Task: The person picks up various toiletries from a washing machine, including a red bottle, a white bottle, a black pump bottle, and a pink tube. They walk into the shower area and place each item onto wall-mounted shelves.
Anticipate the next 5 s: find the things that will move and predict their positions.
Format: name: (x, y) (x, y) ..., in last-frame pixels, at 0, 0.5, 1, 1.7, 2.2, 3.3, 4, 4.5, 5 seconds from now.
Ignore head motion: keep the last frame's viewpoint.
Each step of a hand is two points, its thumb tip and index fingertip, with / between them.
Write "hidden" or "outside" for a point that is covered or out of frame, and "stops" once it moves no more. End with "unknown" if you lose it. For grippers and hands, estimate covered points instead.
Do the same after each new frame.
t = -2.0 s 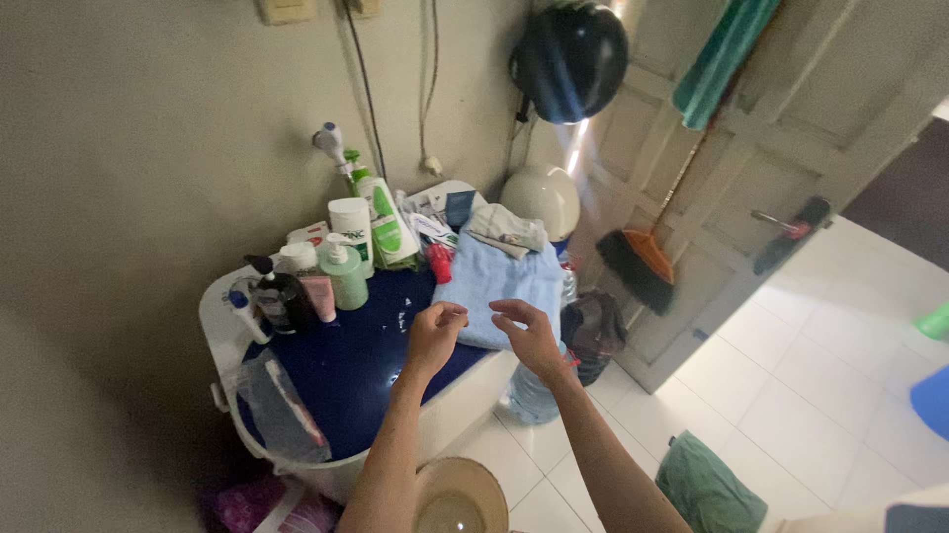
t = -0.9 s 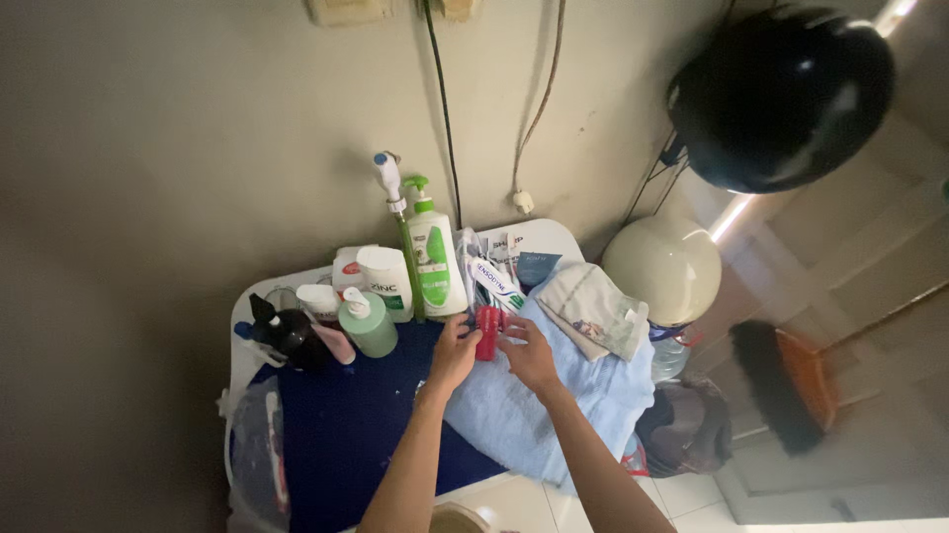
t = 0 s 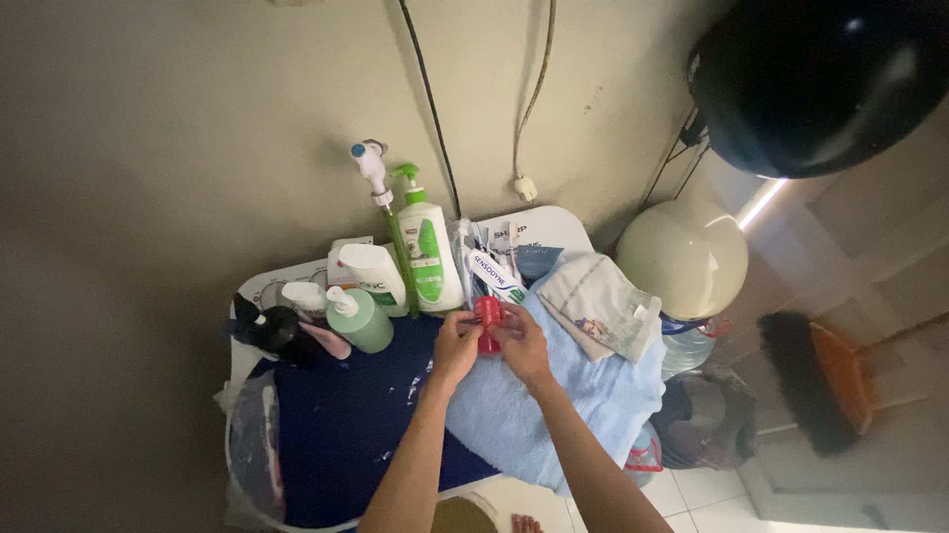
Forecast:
small red bottle: (488, 324) (487, 321) (441, 332) (379, 406) outside outside outside outside outside
left hand: (480, 324)/(471, 313) (474, 306)/(480, 300) (416, 320)/(433, 327) (368, 426)/(369, 403) outside outside outside outside unknown
right hand: (491, 328)/(499, 301) (502, 311)/(492, 299) (462, 336)/(442, 313) (388, 428)/(383, 414) outside outside outside outside unknown

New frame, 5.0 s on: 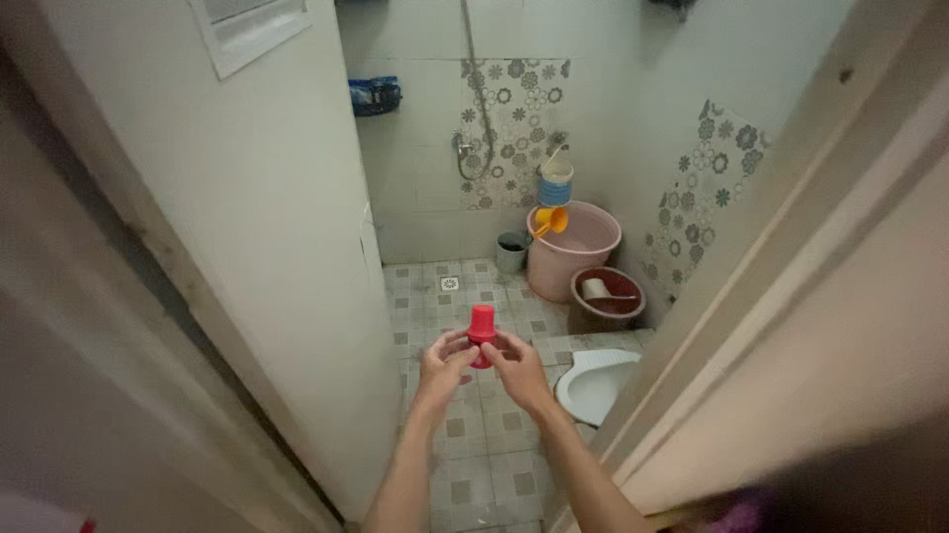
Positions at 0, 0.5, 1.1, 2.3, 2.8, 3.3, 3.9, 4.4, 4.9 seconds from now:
small red bottle: (482, 335) (488, 274) (487, 227) (466, 148) (469, 116) (448, 91) (412, 26) outside outside
left hand: (476, 347)/(465, 331) (483, 279)/(477, 271) (485, 227)/(478, 220) (464, 147)/(460, 146) (470, 112)/(463, 112) (451, 88)/(443, 88) (414, 26)/(407, 21) outside outside
right hand: (486, 345)/(487, 330) (490, 278)/(489, 273) (492, 229)/(492, 228) (468, 145)/(467, 145) (473, 116)/(471, 117) (453, 91)/(451, 91) (417, 27)/(416, 24) outside outside

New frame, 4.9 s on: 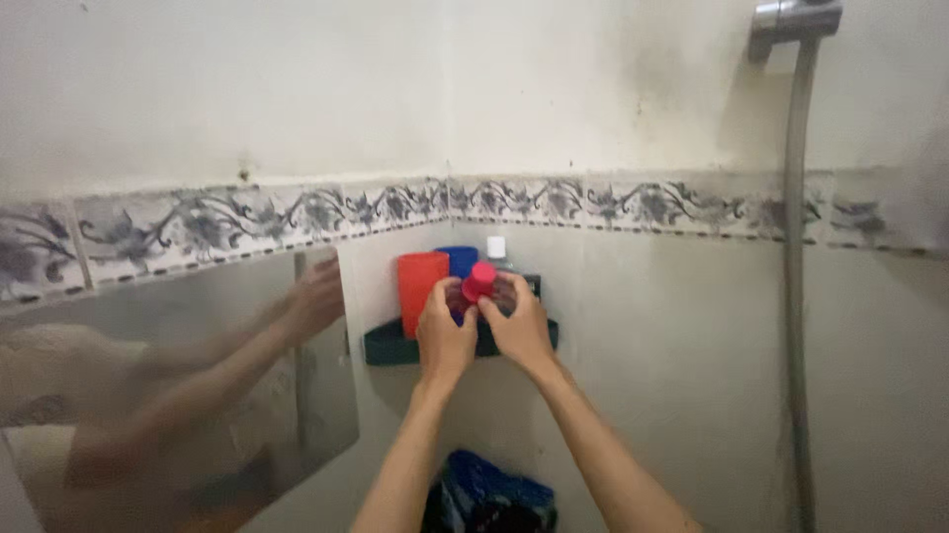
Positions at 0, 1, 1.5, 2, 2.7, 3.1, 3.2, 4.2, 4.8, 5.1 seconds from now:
small red bottle: (477, 289) (473, 300) (475, 301) (476, 308) (476, 308) (476, 308) (476, 308) (476, 308) hidden hidden
left hand: (473, 306)/(456, 281) (467, 307)/(461, 314) (474, 312)/(461, 318) (454, 307)/(456, 298) (540, 374)/(546, 364) (554, 453)/(562, 434) (562, 488)/(565, 467) outside outside outside
right hand: (483, 297)/(496, 273) (472, 308)/(487, 282) (477, 307)/(488, 284) (493, 300)/(493, 281) (567, 364)/(561, 348) (599, 447)/(597, 424) (606, 487)/(604, 459) outside outside outside

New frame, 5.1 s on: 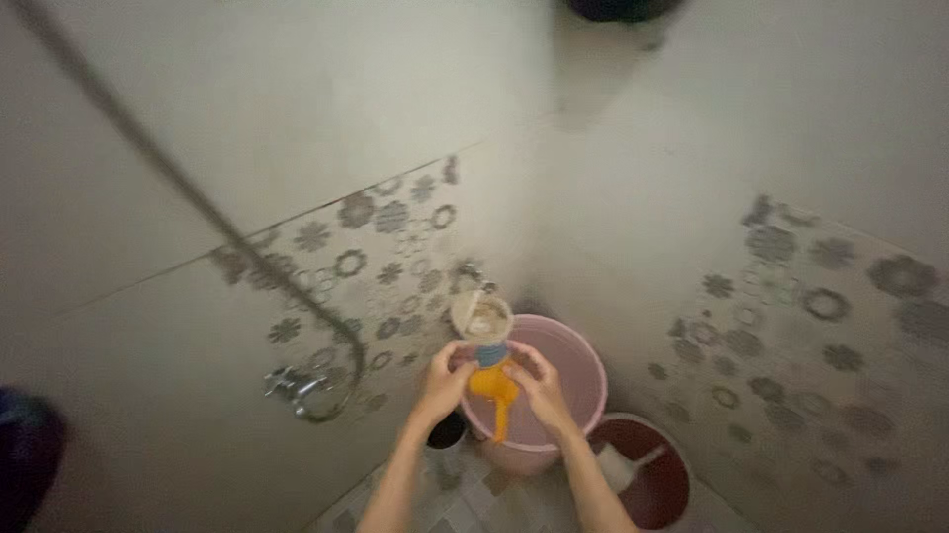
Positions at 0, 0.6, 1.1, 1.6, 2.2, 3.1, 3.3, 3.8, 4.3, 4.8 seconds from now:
left hand: (473, 364)/(476, 349) (676, 417)/(683, 403) (808, 517)/(821, 495) outside outside unknown
right hand: (504, 365)/(503, 344) (725, 441)/(724, 416) outside outside outside unknown

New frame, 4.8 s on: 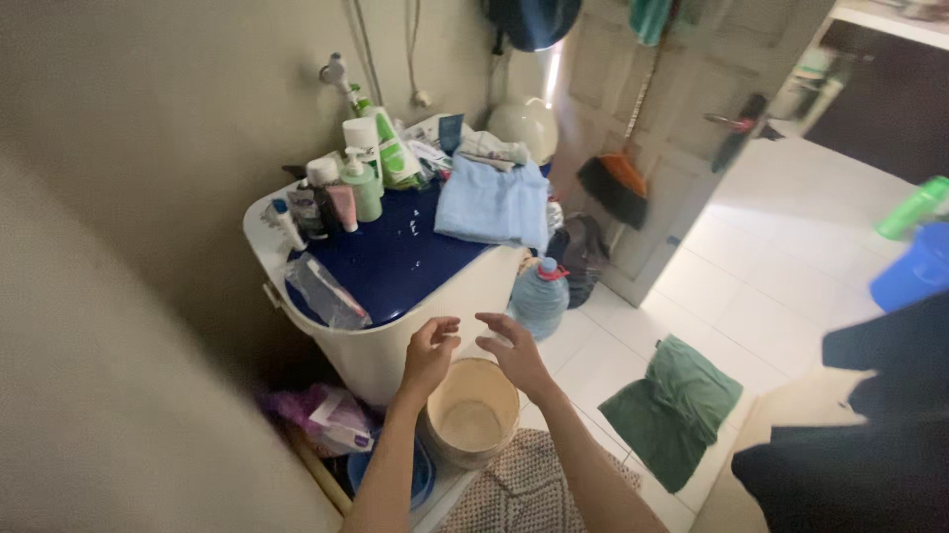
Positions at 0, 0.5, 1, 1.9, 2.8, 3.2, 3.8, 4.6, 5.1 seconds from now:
white bottle with blue cap: (289, 225) (289, 225) (289, 225) (289, 225) (294, 223) (293, 228) (283, 228) (305, 212) (322, 216)
left hand: (455, 338)/(458, 322) (438, 305)/(432, 291) (404, 256)/(399, 244) (303, 224)/(300, 215) (291, 203)/(273, 191) (289, 208)/(273, 203) (264, 205)/(257, 201) (298, 209)/(288, 199) (318, 212)/(308, 200)
right hand: (480, 341)/(477, 316) (468, 296)/(459, 276) (430, 252)/(420, 235) (330, 216)/(318, 202) (302, 231)/(291, 203) (300, 234)/(293, 210) (288, 218)/(277, 203) (309, 198)/(305, 199) (327, 203)/(322, 206)

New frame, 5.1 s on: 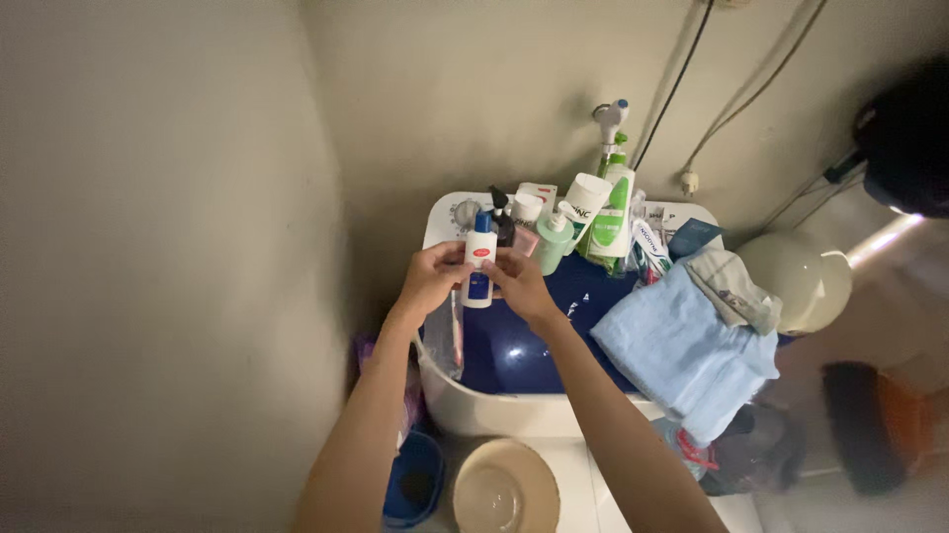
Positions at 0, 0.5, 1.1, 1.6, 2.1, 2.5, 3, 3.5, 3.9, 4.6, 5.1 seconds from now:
white bottle with blue cap: (479, 262) (489, 321) (385, 454) outside outside outside outside outside outside outside outside
left hand: (471, 267)/(472, 247) (483, 326)/(478, 306) (372, 467)/(356, 441) outside outside outside outside outside outside outside outside
right hand: (487, 262)/(483, 258) (494, 320)/(487, 310) (392, 450)/(379, 428) outside outside outside outside outside outside outside outside

